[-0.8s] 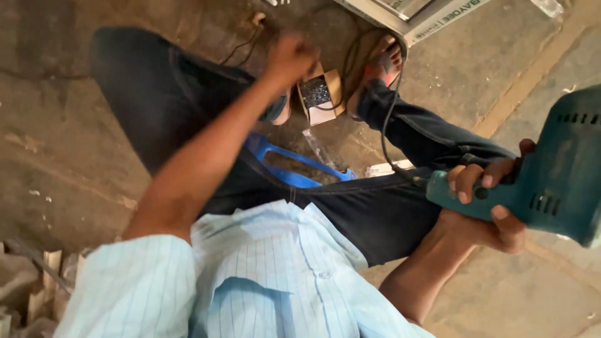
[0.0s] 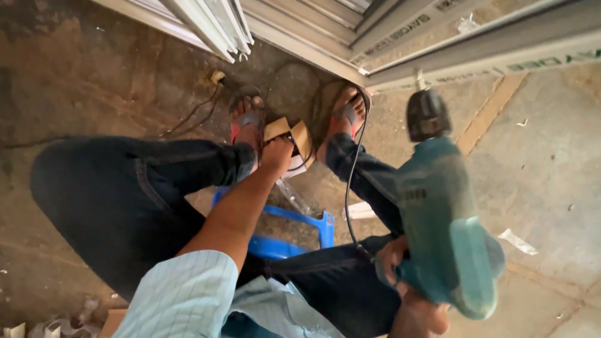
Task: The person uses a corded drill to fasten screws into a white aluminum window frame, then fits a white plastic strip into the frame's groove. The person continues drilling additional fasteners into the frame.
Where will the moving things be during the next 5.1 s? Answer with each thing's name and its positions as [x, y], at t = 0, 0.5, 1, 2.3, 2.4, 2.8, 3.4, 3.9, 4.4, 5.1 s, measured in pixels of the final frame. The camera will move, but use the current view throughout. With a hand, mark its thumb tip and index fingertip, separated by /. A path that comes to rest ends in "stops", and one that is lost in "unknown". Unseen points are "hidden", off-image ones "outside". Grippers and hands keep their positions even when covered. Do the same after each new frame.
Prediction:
teal corded drill: [439, 216] [406, 197] [385, 199] [395, 190] [391, 190] [400, 181] [413, 180] [407, 190] [406, 189] [416, 193]
left hand: [284, 153]/[284, 145] [291, 149]/[292, 145] [309, 116]/[305, 119] outside outside outside outside outside outside outside
right hand: [405, 295]/[403, 256] [385, 276]/[390, 221] [368, 267]/[371, 240] [360, 285]/[412, 243] [361, 276]/[395, 238] [369, 262]/[389, 231] [373, 265]/[396, 232] [374, 267]/[401, 229] [379, 265]/[414, 222] [384, 268]/[406, 244]

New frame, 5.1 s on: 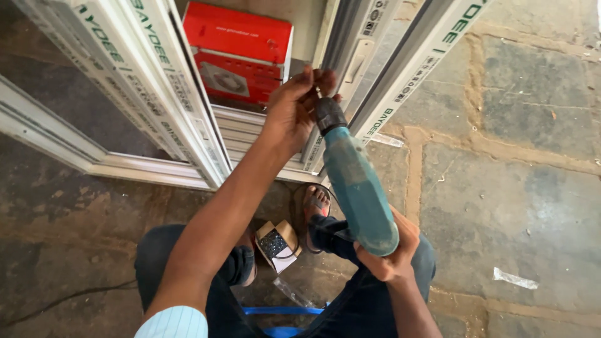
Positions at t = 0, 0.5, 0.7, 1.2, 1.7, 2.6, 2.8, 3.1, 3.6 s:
teal corded drill: [356, 181] [339, 181] [326, 180] [325, 177] [324, 180] [330, 188] stops
small dark screw: [316, 84] [299, 81] [293, 80] [279, 78] [273, 74] [279, 86] [277, 85] [279, 84] [283, 86]
left hand: [312, 74]/[315, 73] [287, 70]/[290, 66] [267, 69]/[269, 63] [264, 67]/[265, 65] [269, 67]/[270, 68] [276, 75]/[277, 74] [274, 75]/[275, 76] [276, 74]/[276, 77] [282, 71]/[282, 79]
right hand: [363, 241]/[367, 217] [352, 240]/[361, 196] [338, 240]/[353, 186] [335, 239]/[351, 178] [337, 243]/[351, 179] [340, 245]/[354, 181] [336, 245]/[352, 183] [336, 244]/[358, 182] [338, 245]/[357, 180]

